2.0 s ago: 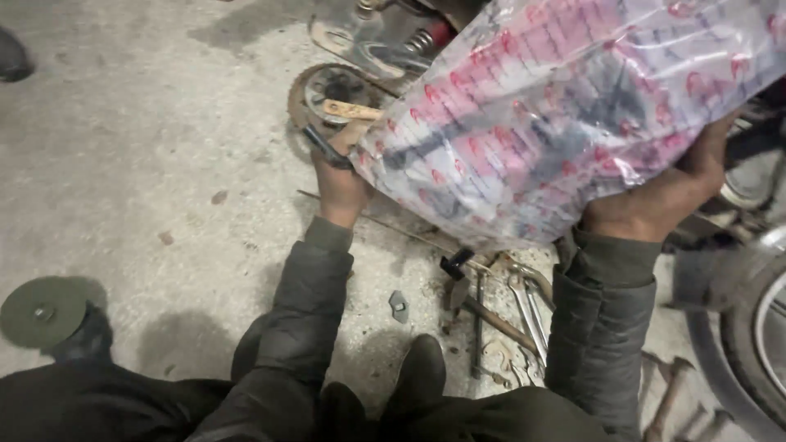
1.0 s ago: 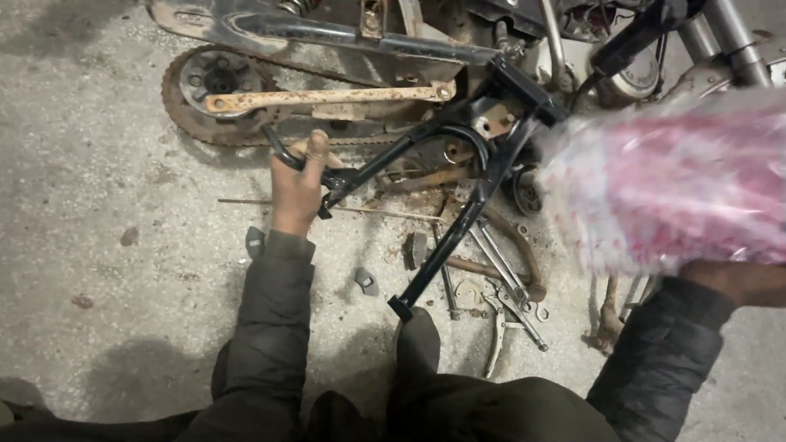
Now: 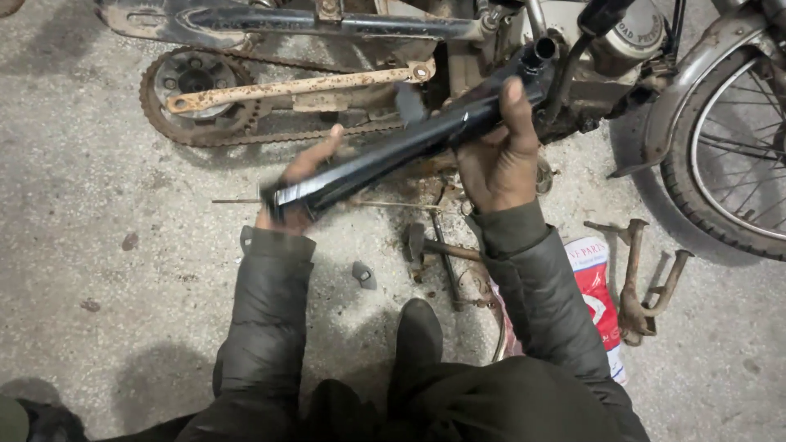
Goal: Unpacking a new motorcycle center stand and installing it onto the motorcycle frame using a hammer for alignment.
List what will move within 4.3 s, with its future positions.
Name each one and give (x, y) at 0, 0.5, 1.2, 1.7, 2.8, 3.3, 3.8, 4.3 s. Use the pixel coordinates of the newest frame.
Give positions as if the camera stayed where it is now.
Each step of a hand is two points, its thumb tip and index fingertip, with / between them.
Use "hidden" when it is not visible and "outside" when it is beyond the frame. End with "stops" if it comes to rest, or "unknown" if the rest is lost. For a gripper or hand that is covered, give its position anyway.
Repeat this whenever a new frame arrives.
black motorcycle center stand: (418, 141) (383, 122) (371, 129) (363, 119) (375, 123) (373, 119) (373, 119) (361, 121)
wooden-handled hammer: (448, 249) (448, 249) (448, 249) (448, 249) (448, 249) (448, 249) (465, 237) (551, 198)
left hand: (336, 134)/(376, 167) (440, 146)/(424, 124) (440, 149)/(432, 125) (431, 143)/(431, 128) (432, 142)/(429, 126) (435, 141)/(430, 123) (437, 150)/(434, 122) (433, 151)/(431, 124)
right hand: (513, 91)/(493, 91) (467, 98)/(457, 103) (445, 129)/(418, 129) (447, 141)/(418, 135) (435, 162)/(444, 174) (451, 220)/(445, 215) (437, 240)/(440, 226) (524, 136)/(503, 141)

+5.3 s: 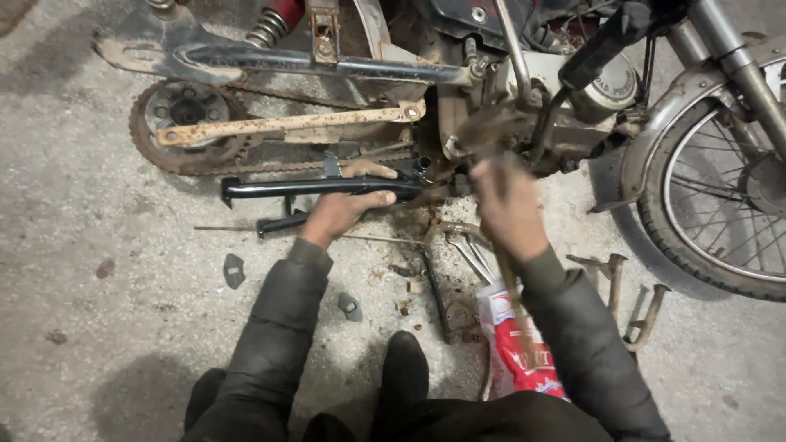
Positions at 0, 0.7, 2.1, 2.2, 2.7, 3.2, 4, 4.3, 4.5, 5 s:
black motorcycle center stand: (329, 187) (332, 186) (353, 165) (349, 166) (352, 154) (349, 164) (367, 160) (366, 158) (365, 151) (368, 142)
wooden-handled hammer: (504, 227) (500, 221) (523, 222) (519, 227) (497, 261) (492, 262) (484, 266) (480, 273) (482, 276) (486, 281)
left hand: (398, 200)/(387, 175) (400, 203)/(389, 181) (419, 189)/(411, 167) (417, 187)/(412, 167) (411, 166)/(405, 148) (414, 177)/(404, 159) (435, 170)/(426, 155) (435, 174)/(427, 160) (433, 170)/(425, 153) (435, 167)/(427, 148)
right hand: (472, 169)/(473, 177) (466, 169)/(468, 206) (535, 187)/(510, 207) (529, 195)/(503, 216) (501, 220)/(482, 239) (493, 224)/(477, 245) (484, 231)/(468, 249) (481, 239)/(466, 256) (482, 243)/(467, 260) (487, 252)/(474, 269)

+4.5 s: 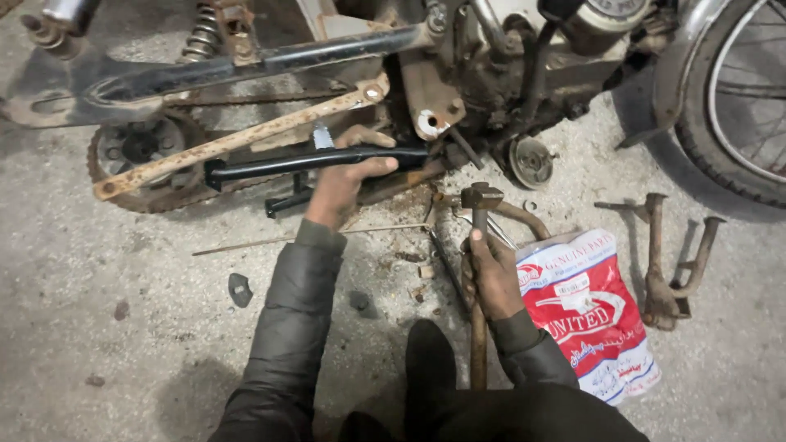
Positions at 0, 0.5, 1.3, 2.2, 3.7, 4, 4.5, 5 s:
black motorcycle center stand: (319, 160) (318, 151) (322, 172) (260, 214) (275, 204) (280, 202) (292, 196) (318, 183)
wooden-handled hammer: (479, 270) (484, 273) (470, 282) (451, 302) (405, 256) (433, 301) (436, 269) (456, 285)
left hand: (400, 165)/(390, 145) (400, 163)/(390, 139) (410, 176)/(393, 155) (329, 211)/(319, 197) (353, 199)/(344, 180) (354, 201)/(345, 183) (370, 195)/(361, 176) (381, 174)/(366, 159)
right hand: (476, 230)/(464, 250) (485, 237)/(474, 258) (462, 238)/(448, 248) (429, 281)/(423, 296) (393, 232)/(394, 227) (410, 284)/(411, 292) (423, 258)/(425, 260) (447, 282)/(448, 282)

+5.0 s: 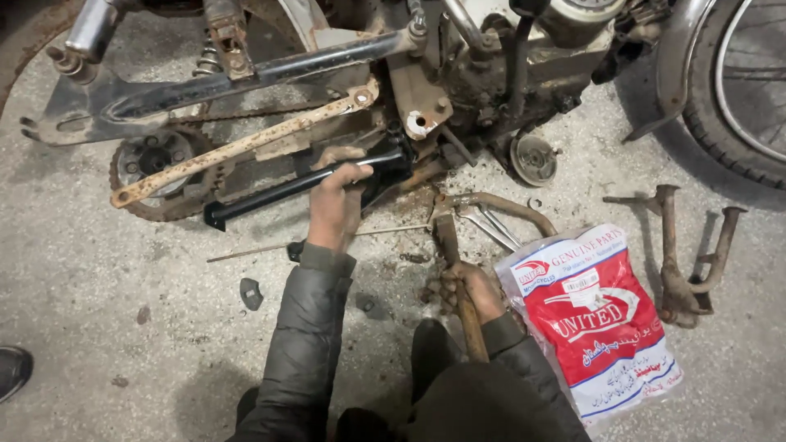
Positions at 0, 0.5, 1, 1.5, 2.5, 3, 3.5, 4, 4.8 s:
black motorcycle center stand: (313, 182) (325, 175) (325, 178) (319, 177) (320, 176) (317, 176) (318, 178) (320, 188) (299, 192)
wooden-handled hammer: (458, 280) (460, 281) (462, 280) (494, 236) (632, 172) (535, 123) (444, 172) (493, 228) (470, 306)
left hand: (372, 170)/(358, 157) (392, 159)/(380, 145) (392, 172)/(381, 160) (390, 170)/(380, 157) (389, 171)/(383, 153) (384, 165)/(380, 158) (390, 168)/(383, 152) (391, 176)/(382, 161) (368, 186)/(355, 192)
right hand: (448, 277)/(450, 277) (447, 274)/(445, 273) (448, 273)/(449, 275) (473, 263)/(482, 226) (543, 191)/(525, 190) (530, 144)/(514, 188) (441, 187)/(456, 214) (488, 230)/(471, 236) (459, 300)/(461, 308)

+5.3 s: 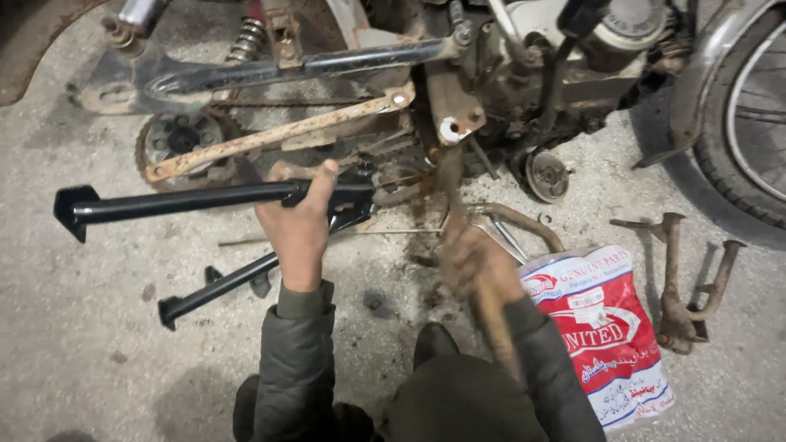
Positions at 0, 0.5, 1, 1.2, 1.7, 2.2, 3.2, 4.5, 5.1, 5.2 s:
black motorcycle center stand: (246, 195) (243, 190) (244, 187) (243, 181) (261, 182) (260, 185) (249, 188) (259, 184) (272, 186) (259, 189)
wooden-handled hammer: (467, 246) (456, 280) (462, 305) (478, 221) (442, 301) (472, 322) (451, 318) (478, 255) (460, 240) (436, 234)
left hand: (334, 161)/(315, 179) (328, 154)/(312, 178) (324, 155)/(305, 182) (327, 149)/(308, 172) (337, 159)/(319, 183) (340, 164)/(325, 182) (329, 162)/(312, 185) (332, 168)/(313, 189) (356, 165)/(341, 183) (349, 161)/(330, 178)
right hand: (448, 249)/(439, 249) (516, 315)/(457, 267) (456, 293)/(461, 297) (458, 224)/(446, 190) (438, 308)/(450, 313) (450, 306)/(452, 310) (446, 320)/(438, 324) (462, 255)/(459, 260) (443, 218)/(439, 224) (422, 237)/(421, 243)

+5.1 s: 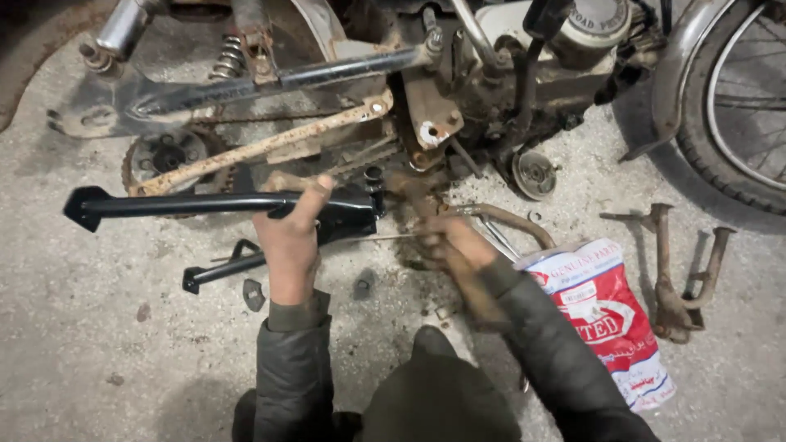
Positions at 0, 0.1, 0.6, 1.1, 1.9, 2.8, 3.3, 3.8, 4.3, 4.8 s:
black motorcycle center stand: (243, 203) (230, 206) (304, 208) (319, 201) (319, 180) (335, 184) (329, 163) (327, 165) (328, 165) (330, 173)
wooden-handled hammer: (442, 246) (417, 241) (454, 280) (467, 283) (462, 291) (459, 295) (460, 297) (461, 290) (467, 284) (540, 192)
left hand: (326, 178)/(312, 195) (318, 174)/(301, 191) (398, 194)/(374, 178) (391, 185)/(366, 176) (389, 164)/(370, 161) (415, 165)/(389, 163) (407, 162)/(383, 155) (406, 166)/(382, 153) (407, 162)/(384, 156) (409, 163)/(383, 159)
right hand: (424, 225)/(420, 231) (403, 245)/(402, 251) (444, 290)/(438, 281) (458, 294)/(454, 290) (450, 307)/(450, 303) (446, 314)/(448, 309) (448, 315)/(449, 309) (451, 308)/(461, 308) (468, 295)/(472, 288) (533, 226)/(550, 178)

